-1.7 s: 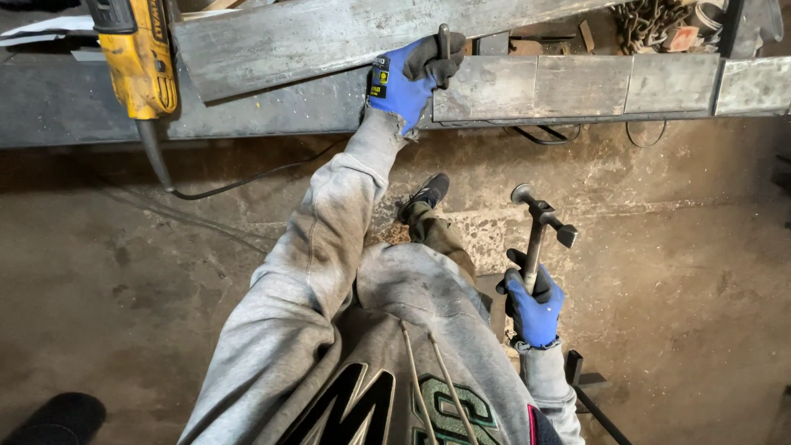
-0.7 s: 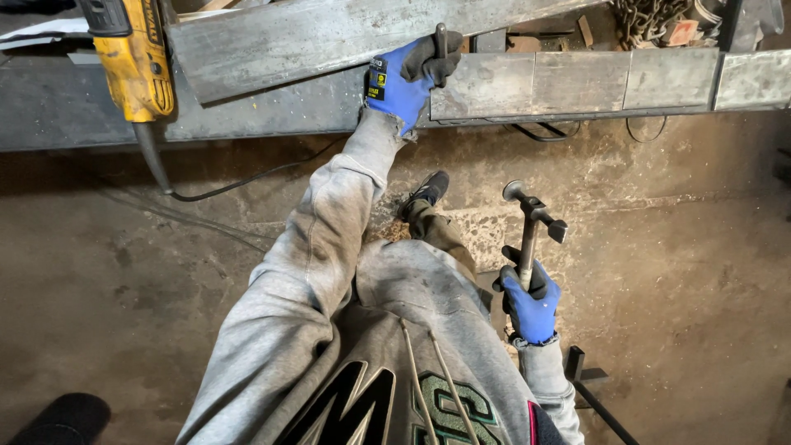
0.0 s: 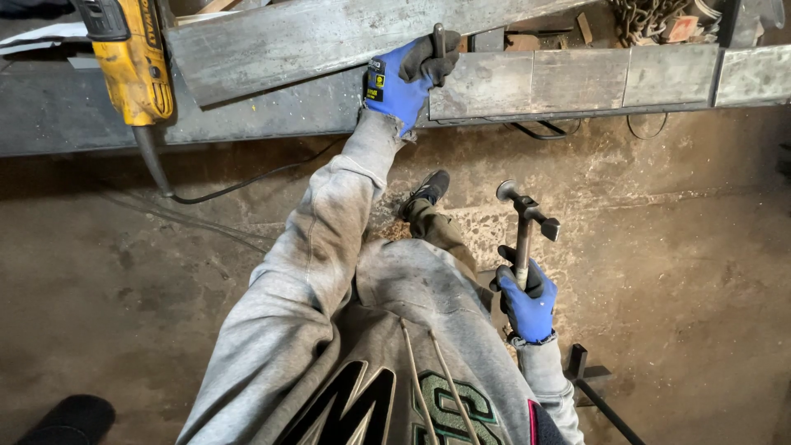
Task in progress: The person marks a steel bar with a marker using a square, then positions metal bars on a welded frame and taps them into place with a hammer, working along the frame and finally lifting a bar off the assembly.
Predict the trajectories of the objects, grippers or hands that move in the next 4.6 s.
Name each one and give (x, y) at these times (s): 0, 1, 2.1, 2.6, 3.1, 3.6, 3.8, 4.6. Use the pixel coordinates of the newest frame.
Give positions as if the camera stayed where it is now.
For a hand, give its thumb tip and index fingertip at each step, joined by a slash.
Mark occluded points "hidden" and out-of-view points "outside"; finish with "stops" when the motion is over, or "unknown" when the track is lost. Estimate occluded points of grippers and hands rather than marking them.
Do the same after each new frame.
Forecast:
hammer with wooden handle: (524, 232) (521, 232) (541, 157) (508, 126) (564, 187) (531, 211) (523, 214) (518, 212)
small steel punch: (439, 51) (440, 52) (451, 92) (448, 89) (418, 60) (431, 61) (429, 64) (424, 67)
left hand: (446, 64)/(451, 37) (447, 65)/(452, 39) (431, 108)/(446, 75) (432, 106)/(449, 75) (420, 71)/(429, 51) (440, 70)/(446, 51) (436, 73)/(443, 52) (434, 76)/(439, 55)
right hand: (502, 273)/(505, 251) (499, 271)/(502, 250) (533, 215)/(519, 200) (542, 183)/(539, 184) (559, 238)/(538, 249) (532, 256)/(509, 268) (525, 260)/(503, 271) (520, 258)/(500, 267)

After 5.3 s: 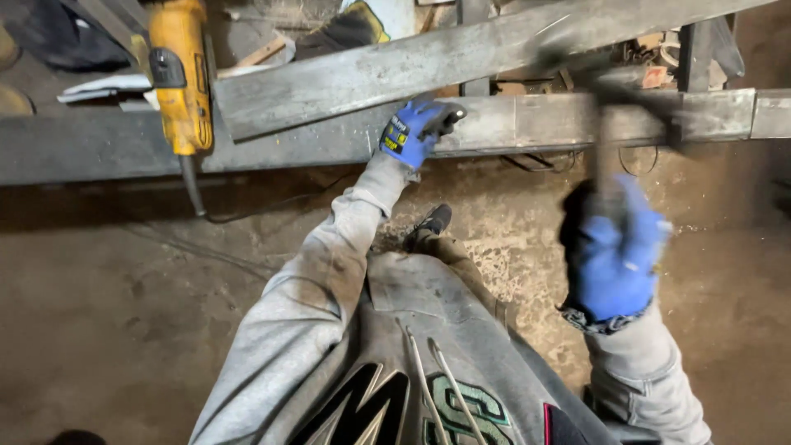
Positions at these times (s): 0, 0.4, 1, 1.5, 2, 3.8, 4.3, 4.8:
hammer with wooden handle: (603, 136) (706, 145) (563, 251) (563, 243) (545, 245) (660, 134) (565, 249) (557, 248)
small steel punch: (451, 119) (452, 115) (477, 95) (443, 97) (455, 96) (451, 113) (451, 91) (474, 99)
left hand: (432, 134)/(447, 107) (434, 123)/(449, 101) (480, 110)/(488, 93) (452, 105)/(456, 93) (462, 107)/(465, 90) (444, 126)/(454, 101) (457, 98)/(462, 82) (480, 107)/(484, 96)
right hand: (578, 206)/(575, 223) (632, 218)/(618, 241) (559, 295)/(539, 303) (559, 285)/(540, 296) (546, 286)/(528, 297) (658, 195)/(644, 221) (567, 284)/(550, 301) (559, 286)/(543, 300)

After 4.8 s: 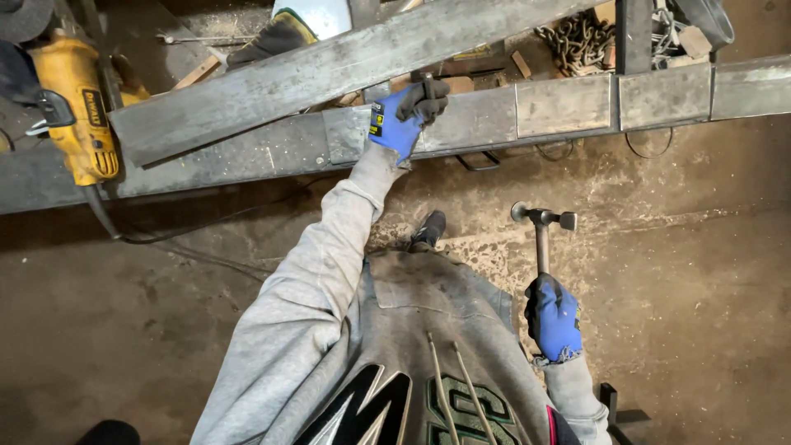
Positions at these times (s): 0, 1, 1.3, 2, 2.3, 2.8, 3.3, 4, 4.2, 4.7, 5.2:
hammer with wooden handle: (541, 240) (537, 241) (531, 244) (525, 241) (524, 240) (519, 240) (517, 230) (555, 150) (634, 146) (583, 261) (570, 254)
small steel punch: (430, 95) (413, 82) (405, 90) (415, 98) (414, 99) (411, 95) (417, 102) (442, 125) (450, 121) (416, 85) (454, 85)
left hand: (436, 103)/(442, 91) (418, 88)/(427, 72) (413, 98)/(415, 80) (425, 106)/(424, 90) (422, 105)/(422, 90) (418, 103)/(419, 84) (422, 113)/(424, 94) (427, 141)/(439, 111) (434, 143)/(452, 114) (422, 86)/(425, 76) (463, 93)/(465, 82)
right hand: (544, 281)/(530, 296) (541, 281)/(528, 296) (537, 285)/(527, 302) (533, 278)/(523, 297) (531, 278)/(522, 297) (527, 279)/(519, 297) (525, 272)/(516, 289) (604, 231)/(589, 242) (627, 226)/(610, 242) (584, 294)/(566, 313) (572, 289)/(556, 307)

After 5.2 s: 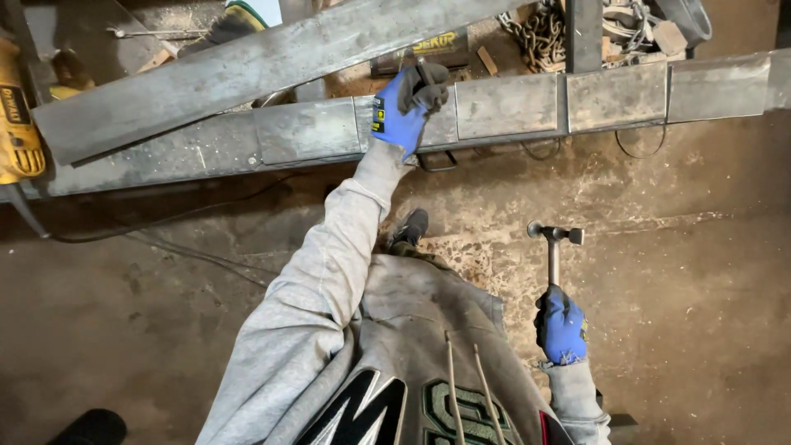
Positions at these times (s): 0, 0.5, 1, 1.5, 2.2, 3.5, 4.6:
hammer with wooden handle: (554, 253) (544, 256) (544, 253) (544, 252) (567, 224) (553, 260) (650, 238)
small steel punch: (429, 80) (439, 89) (436, 89) (440, 84) (451, 95) (423, 77) (496, 88)
left hand: (437, 89)/(440, 77) (445, 101)/(450, 85) (445, 102)/(447, 85) (451, 97)/(447, 78) (435, 118)/(446, 86) (429, 81)/(434, 66) (502, 93)/(504, 79)
right hand: (554, 289)/(539, 307) (547, 290)/(534, 308) (549, 287)/(536, 305) (548, 284)/(535, 303) (568, 268)/(556, 280) (557, 292)/(545, 311) (655, 273)/(642, 294)

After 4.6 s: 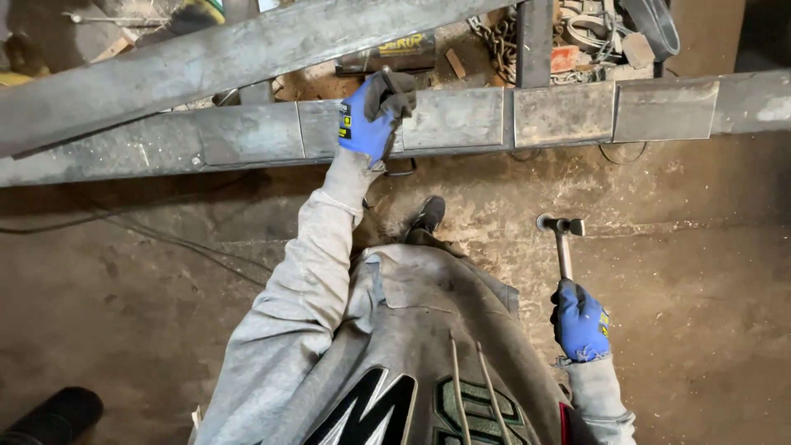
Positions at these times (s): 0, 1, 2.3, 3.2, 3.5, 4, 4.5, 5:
hammer with wooden handle: (562, 247) (546, 245) (547, 241) (480, 152) (637, 161) (560, 235) (570, 233) (517, 210)
small steel punch: (395, 93) (413, 97) (417, 101) (434, 122) (421, 112) (405, 90) (326, 104) (320, 100)
left hand: (400, 98)/(404, 83) (418, 107)/(427, 92) (424, 111)/(428, 94) (424, 142)/(436, 110) (413, 126)/(425, 104) (408, 96)/(414, 85) (333, 108)/(329, 87) (322, 110)/(327, 91)
right hand: (563, 282)/(552, 302) (551, 278)/(545, 300) (553, 273)/(547, 295) (599, 241)/(572, 246) (633, 240)/(604, 260) (562, 279)/(545, 295) (570, 277)/(552, 292) (519, 245)/(506, 259)

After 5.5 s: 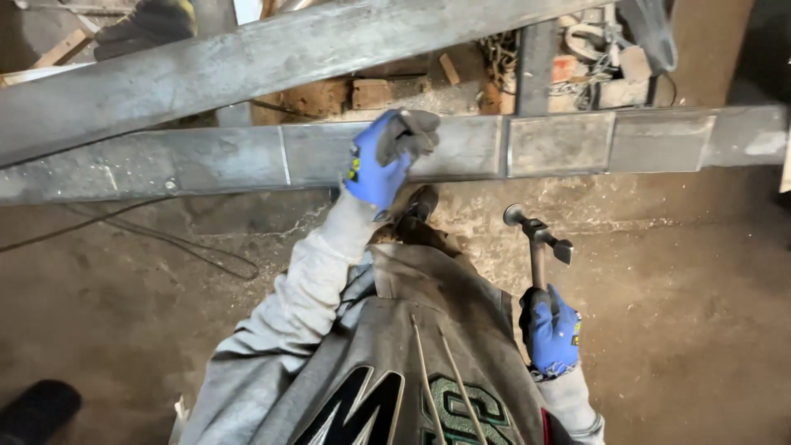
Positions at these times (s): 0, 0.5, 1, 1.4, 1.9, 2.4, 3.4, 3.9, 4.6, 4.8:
hammer with wooden handle: (538, 253) (586, 264) (579, 261) (578, 262) (575, 263) (574, 263) (601, 192) (787, 226) (602, 269) (600, 266)
small steel punch: (417, 131) (469, 128) (470, 122) (472, 115) (471, 111) (470, 112) (480, 140) (457, 129) (510, 117) (519, 120)
left hand: (411, 151)/(423, 124) (471, 140)/(479, 120) (476, 137)/(481, 116) (483, 128)/(485, 112) (482, 125)/(482, 109) (483, 126)/(482, 108) (463, 155)/(486, 124) (448, 143)/(462, 122) (513, 131)/(514, 112) (519, 143)/(523, 128)
right hand: (541, 294)/(526, 302) (586, 306)/(566, 312) (581, 302)/(565, 311) (581, 303)/(564, 311) (576, 305)/(563, 312) (577, 305)/(563, 312) (623, 267)/(606, 253) (697, 270)/(658, 275) (600, 311)/(574, 317) (599, 307)/(573, 314)

